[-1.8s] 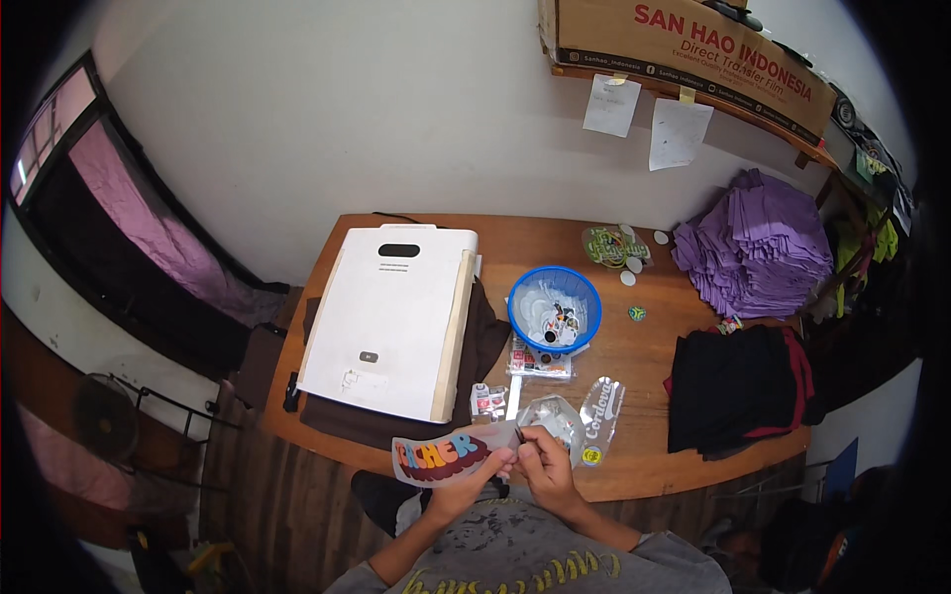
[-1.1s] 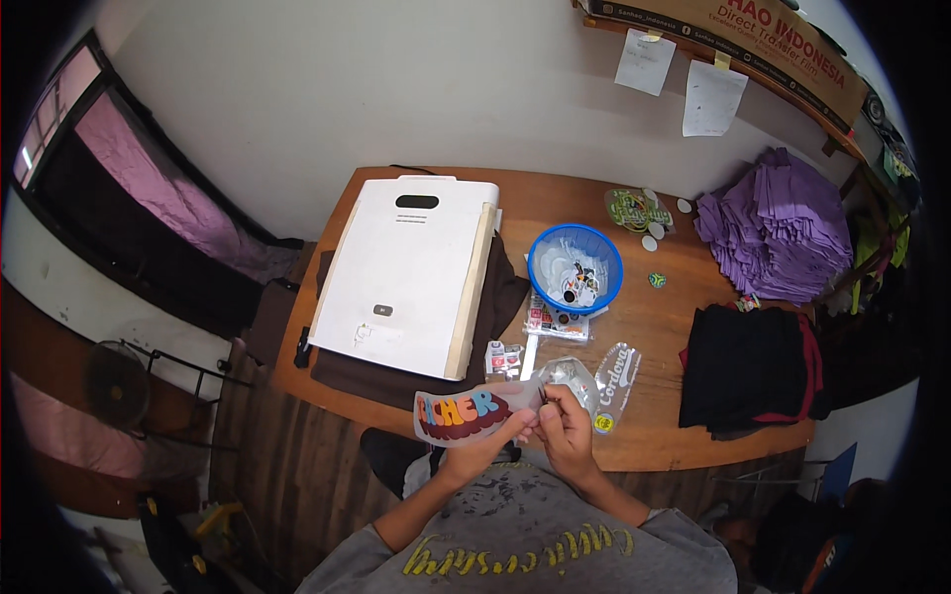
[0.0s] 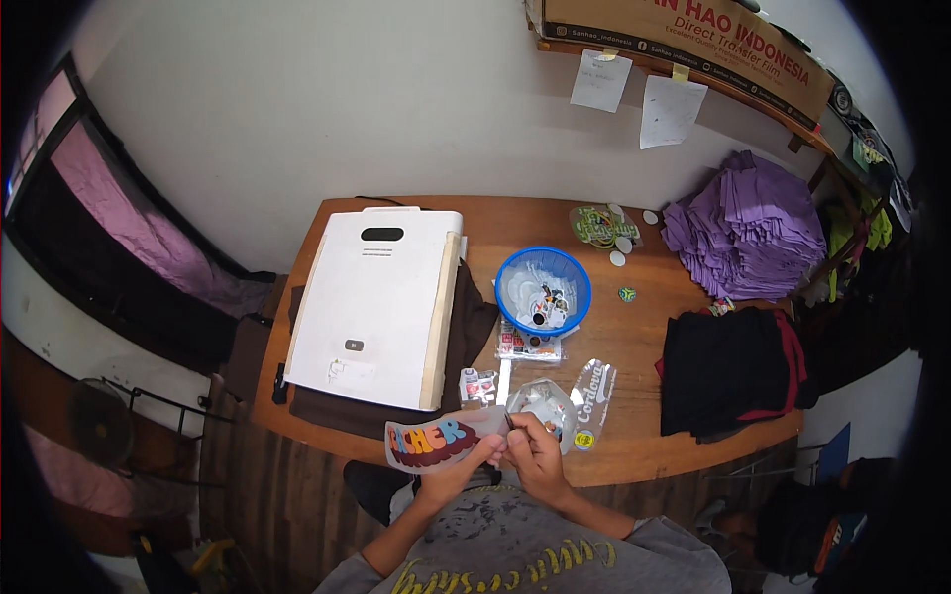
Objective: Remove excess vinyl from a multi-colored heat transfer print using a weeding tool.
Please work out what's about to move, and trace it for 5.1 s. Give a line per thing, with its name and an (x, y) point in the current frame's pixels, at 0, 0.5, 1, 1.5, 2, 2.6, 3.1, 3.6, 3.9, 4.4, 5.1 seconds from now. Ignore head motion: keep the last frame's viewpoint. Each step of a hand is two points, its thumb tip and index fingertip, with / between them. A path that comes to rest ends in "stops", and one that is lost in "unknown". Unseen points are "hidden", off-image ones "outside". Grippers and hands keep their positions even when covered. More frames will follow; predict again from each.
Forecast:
multi-colored TEACHER transfer print sheet: (444, 438) (445, 439) (444, 436) (445, 431) (446, 430) (444, 430) (446, 425) (446, 426) (447, 424) (445, 425) (437, 420)
left hand: (486, 438)/(483, 419) (491, 438)/(490, 426) (489, 440)/(488, 428) (486, 433)/(487, 422) (486, 433)/(487, 423) (486, 432)/(486, 420) (486, 433)/(484, 420) (486, 433)/(484, 419) (486, 431)/(484, 417) (484, 431)/(483, 418) (468, 420)/(465, 405)
right hand: (505, 437)/(494, 424) (507, 432)/(496, 421) (506, 429)/(494, 419) (502, 425)/(491, 412) (502, 422)/(492, 413) (500, 421)/(490, 411) (501, 419)/(491, 410) (502, 419)/(490, 412) (501, 418)/(491, 410) (499, 419)/(489, 410) (483, 421)/(489, 408)

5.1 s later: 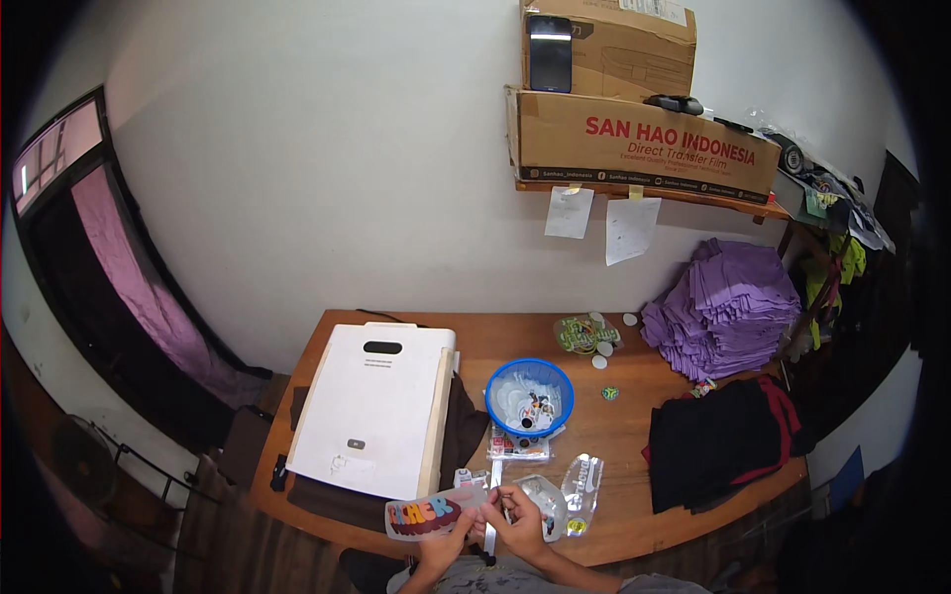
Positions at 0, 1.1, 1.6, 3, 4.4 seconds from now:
multi-colored TEACHER transfer print sheet: (435, 511) (499, 520) (496, 516) (496, 526) (489, 528)
small black thread snips (weeding tool): (505, 506) (529, 484) (527, 493) (516, 505) (529, 481)
left hand: (464, 510)/(462, 497) (490, 511)/(492, 502) (488, 509)/(488, 503) (486, 515)/(487, 509) (477, 512)/(478, 505)
right hand: (479, 511)/(484, 499) (505, 491)/(505, 483) (510, 501)/(506, 490) (507, 512)/(502, 501) (541, 456)/(509, 448)

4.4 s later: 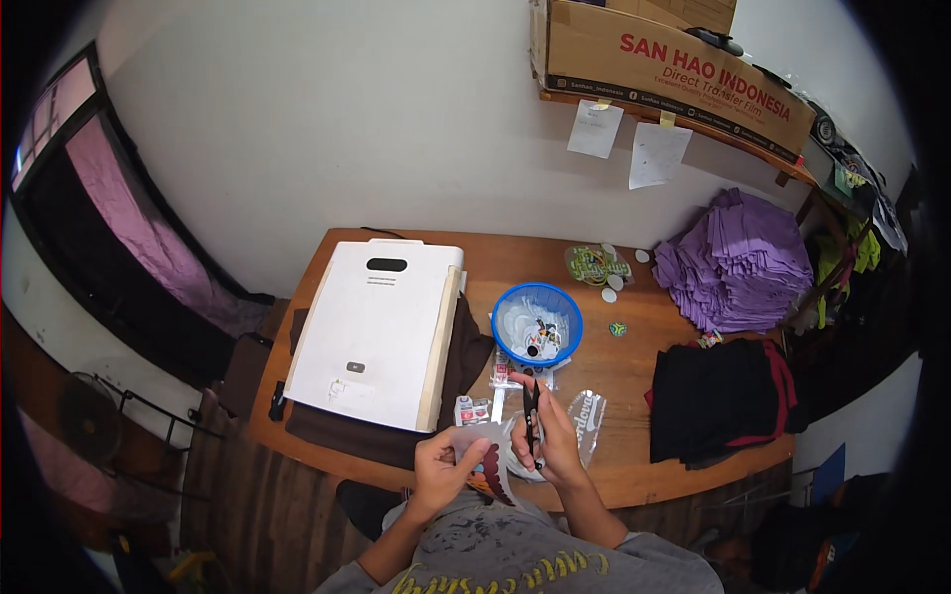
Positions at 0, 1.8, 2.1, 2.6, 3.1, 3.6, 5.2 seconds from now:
multi-colored TEACHER transfer print sheet: (487, 463) (478, 448) (453, 438) (444, 441) (438, 446) stops
small black thread snips (weeding tool): (532, 416) (562, 420) (539, 433) (512, 441) stops
left hand: (477, 445)/(478, 438) (510, 494)/(495, 417) (491, 446)/(484, 425) (478, 437)/(481, 434) (477, 441)/(479, 435) (474, 442)/(477, 437) (478, 447)/(481, 448)
right hand: (546, 389)/(513, 378) (530, 414)/(538, 418) (505, 433)/(516, 425) (504, 450)/(499, 432) (501, 456)/(493, 438) stops

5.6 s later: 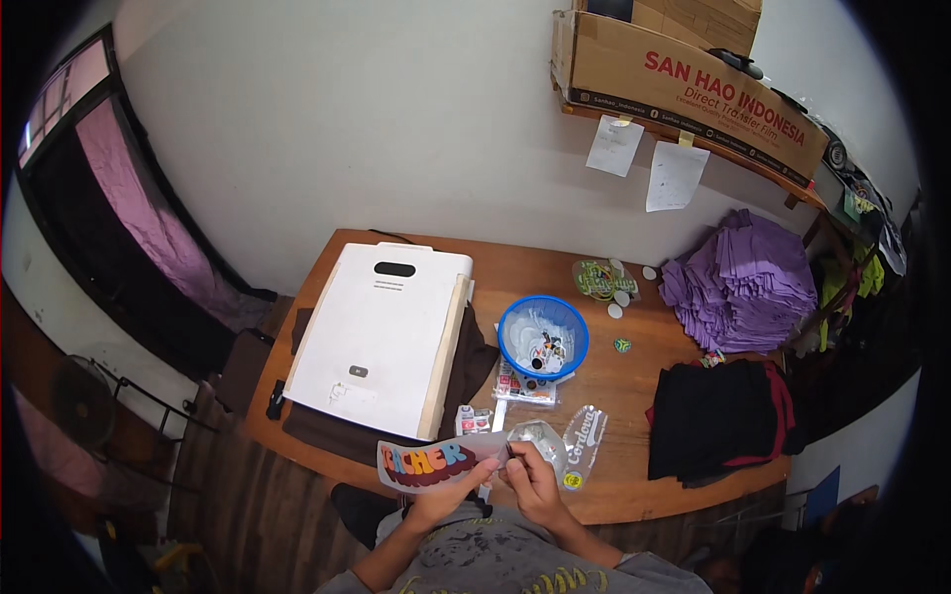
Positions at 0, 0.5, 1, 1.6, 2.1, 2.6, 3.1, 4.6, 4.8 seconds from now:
multi-colored TEACHER transfer print sheet: (438, 460) (442, 461) (446, 461) (446, 463) (449, 466) (451, 466) (450, 462) (456, 429) (463, 424)
small black thread snips (weeding tool): (513, 454) (516, 453) (522, 450) (520, 454) (521, 450) (522, 447) (562, 420) (557, 431) (568, 428)
right hand: (505, 464)/(496, 450) (506, 459)/(497, 446) (513, 459)/(506, 445) (509, 463)/(502, 447) (509, 459)/(503, 447) (512, 455)/(505, 441) (554, 428)/(541, 420) (524, 434)/(527, 426) (533, 429)/(536, 416)

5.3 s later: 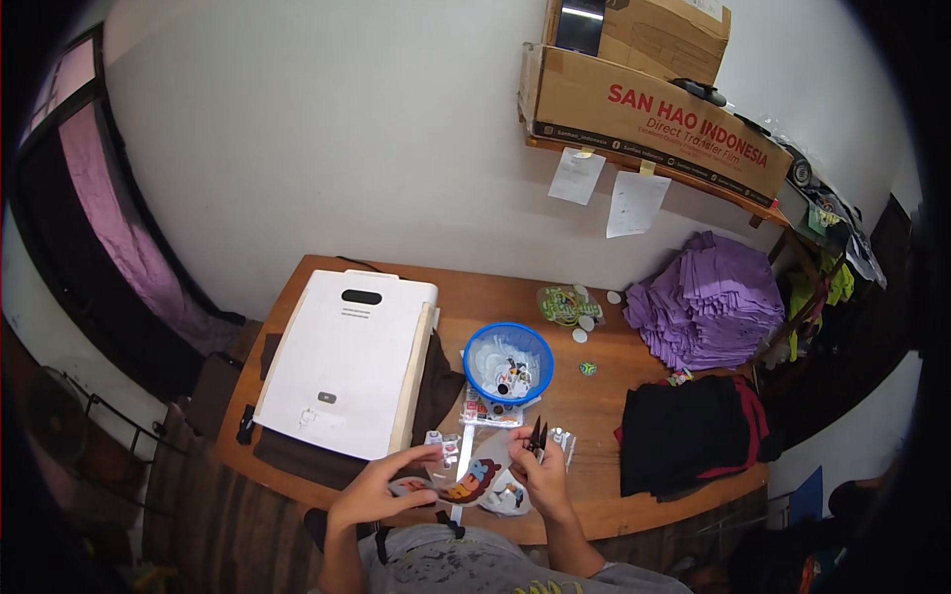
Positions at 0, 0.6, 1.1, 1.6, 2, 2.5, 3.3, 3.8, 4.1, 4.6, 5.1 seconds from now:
multi-colored TEACHER transfer print sheet: (461, 486) (483, 482) (471, 478) (462, 477) (456, 465) (454, 467) (453, 481) stops
small black thread snips (weeding tool): (538, 441) (526, 448) (550, 444) (522, 448) (487, 462) (475, 469) (483, 472) stops
left hand: (424, 496)/(427, 449) (476, 490)/(475, 468) (465, 476)/(466, 469) (455, 468)/(459, 461) (457, 467)/(457, 453) (453, 471)/(452, 455) (456, 478)/(453, 463) (462, 484)/(460, 468) stops
right hand: (509, 448)/(504, 439) (495, 453)/(490, 443) (516, 446)/(513, 429) (512, 451)/(491, 431) (479, 465)/(471, 447) (470, 474)/(466, 453) (470, 478)/(467, 456) (472, 480)/(470, 457) stops

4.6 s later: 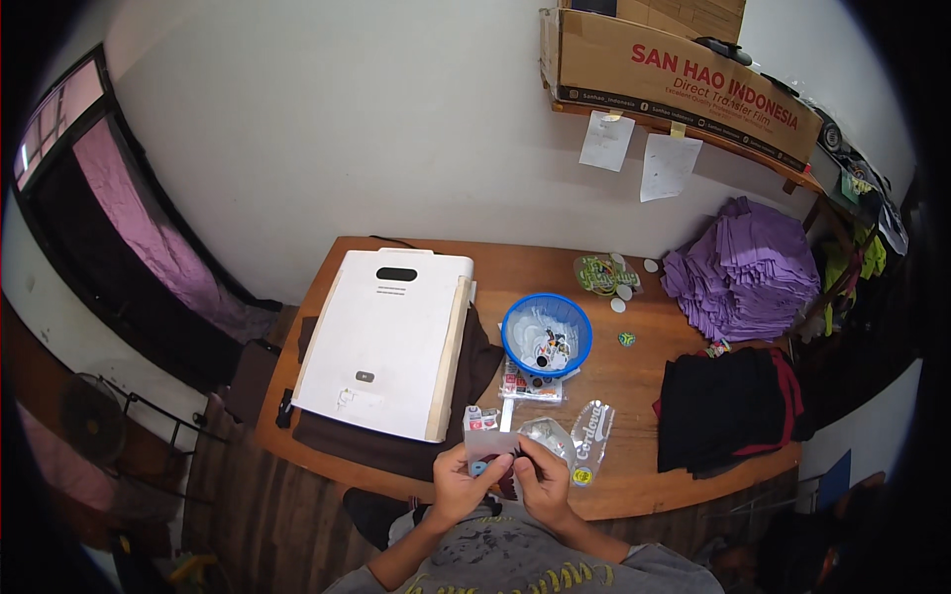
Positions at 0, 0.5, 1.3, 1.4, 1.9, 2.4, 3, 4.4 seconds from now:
multi-colored TEACHER transfer print sheet: (493, 462) (495, 460) (503, 465) (503, 465) (501, 471) (506, 468) (514, 424) (460, 434)
small black thread snips (weeding tool): (523, 454) (525, 453) (534, 447) (535, 447) (571, 425) (579, 418) (586, 431) (543, 451)
left hand: (498, 460)/(496, 450) (501, 460)/(499, 450) (509, 466)/(509, 456) (511, 466)/(511, 456) (507, 464)/(506, 458) (450, 453)/(472, 446) (510, 461)/(499, 418) (449, 431)/(435, 406)
right hand: (510, 461)/(509, 439) (513, 458)/(513, 436) (521, 451)/(521, 427) (522, 450)/(521, 426) (558, 433)/(545, 411) (547, 417)/(549, 412) (550, 428)/(563, 431) (514, 462)/(509, 446)

